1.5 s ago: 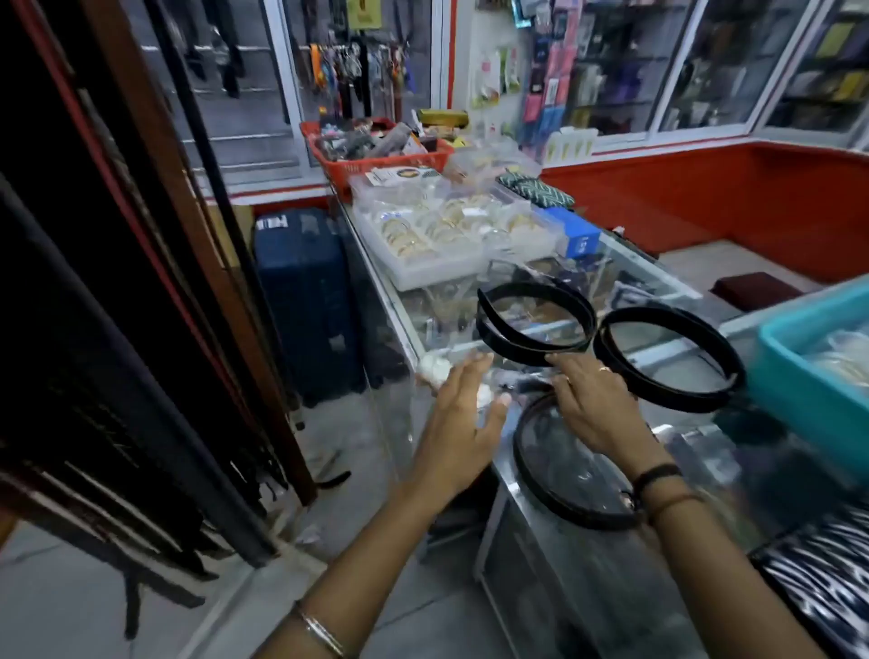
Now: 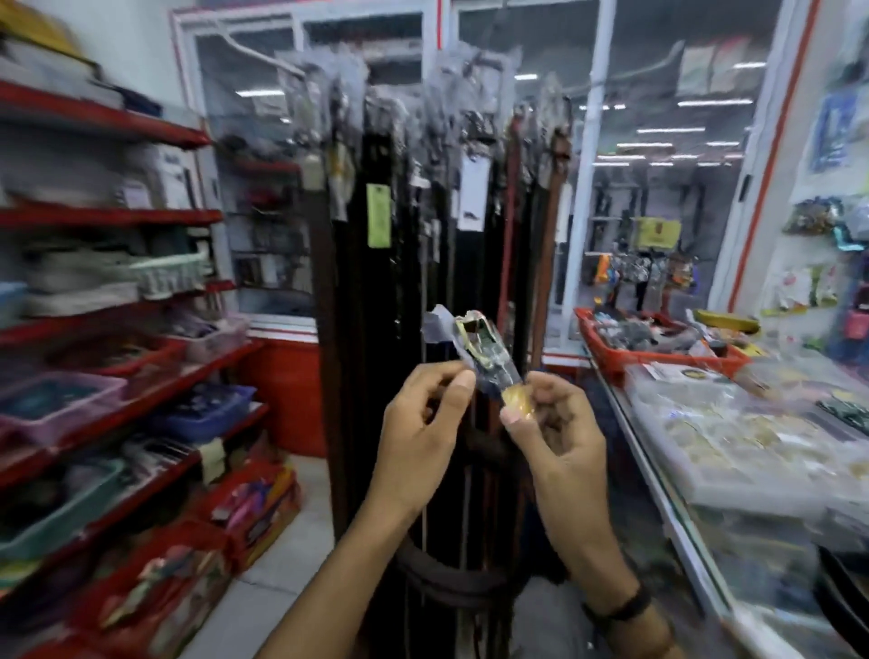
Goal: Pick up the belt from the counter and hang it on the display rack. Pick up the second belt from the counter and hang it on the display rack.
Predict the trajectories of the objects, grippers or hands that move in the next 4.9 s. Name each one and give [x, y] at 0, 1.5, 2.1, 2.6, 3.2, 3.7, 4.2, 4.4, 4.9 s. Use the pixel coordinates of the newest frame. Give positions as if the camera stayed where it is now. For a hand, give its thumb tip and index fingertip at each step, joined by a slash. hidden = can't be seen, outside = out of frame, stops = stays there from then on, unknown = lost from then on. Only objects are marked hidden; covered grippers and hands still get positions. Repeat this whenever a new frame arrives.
dark brown belt with yellow and white tag: [468, 503] [188, 232] [277, 233] stops
black belt with yellow-labelled buckle: outside outside outside outside outside outside [727, 564] [662, 501] [536, 337]
left hand: [473, 373]/[487, 366] [246, 113]/[240, 82] [479, 292]/[485, 270] [824, 529]/[824, 520] outside/[836, 562] [802, 587]/[808, 568] [651, 470]/[668, 433] [676, 359]/[676, 367] [545, 163]/[511, 135]
right hand: [503, 409]/[523, 379] [263, 143]/[270, 105] [555, 298]/[553, 270] outside outside outside [751, 467]/[776, 462] [683, 406]/[701, 392] [524, 236]/[564, 174]

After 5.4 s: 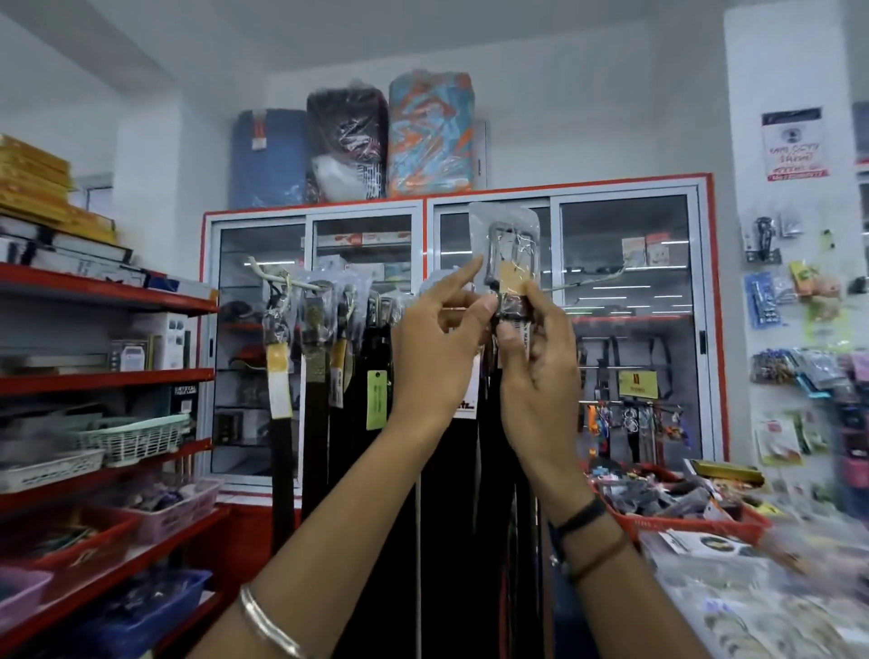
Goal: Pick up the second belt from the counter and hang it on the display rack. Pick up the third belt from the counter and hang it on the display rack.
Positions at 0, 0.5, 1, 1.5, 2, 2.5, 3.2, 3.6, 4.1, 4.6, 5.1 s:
black belt with yellow-labelled buckle: [500, 476] [488, 467] [499, 536] [499, 536] [499, 536] [499, 536] [499, 536] [499, 536] [499, 536] [499, 536] hidden
black belt with silver buckle and white tag: outside outside outside outside outside outside outside outside outside outside [530, 527]
left hand: [494, 294]/[486, 247] [473, 312]/[462, 281] [513, 397]/[519, 379] outside outside outside outside outside outside [617, 508]/[612, 493] [511, 296]/[505, 250]
right hand: [505, 320]/[522, 280] [486, 332]/[499, 293] [555, 414]/[560, 371] outside outside outside outside outside outside [643, 545]/[662, 530] [539, 328]/[568, 277]

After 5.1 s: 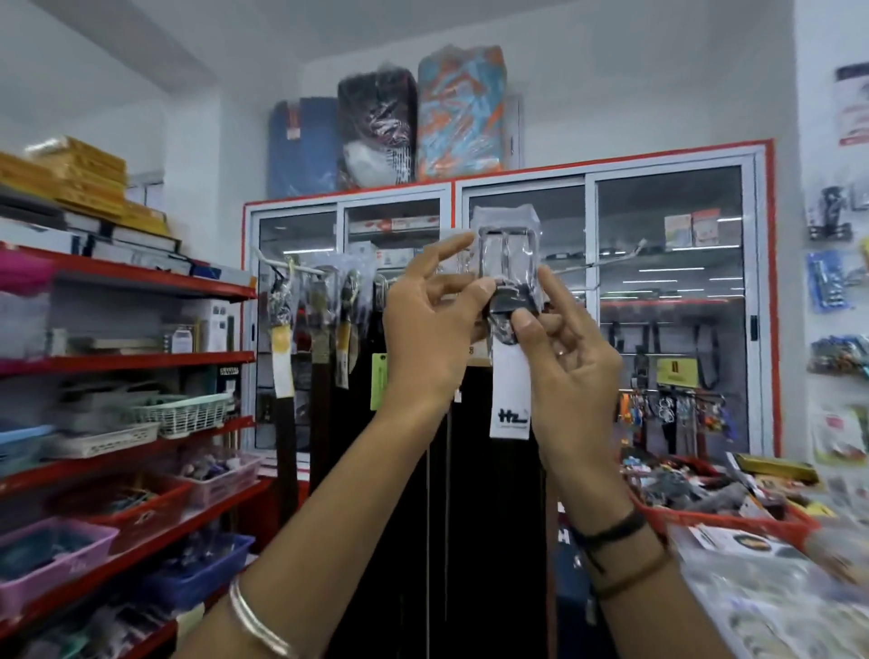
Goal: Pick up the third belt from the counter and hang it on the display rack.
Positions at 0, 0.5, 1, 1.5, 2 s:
black belt with silver buckle and white tag: [511, 510] [492, 457] [473, 468] stops
left hand: [488, 278]/[479, 230] [475, 254]/[473, 224] [473, 295]/[467, 259] [469, 332]/[472, 285] [283, 328]/[289, 293]
right hand: [514, 310]/[546, 256] [498, 278]/[515, 244] [506, 326]/[513, 283] [485, 353]/[494, 308] [329, 417]/[327, 380]

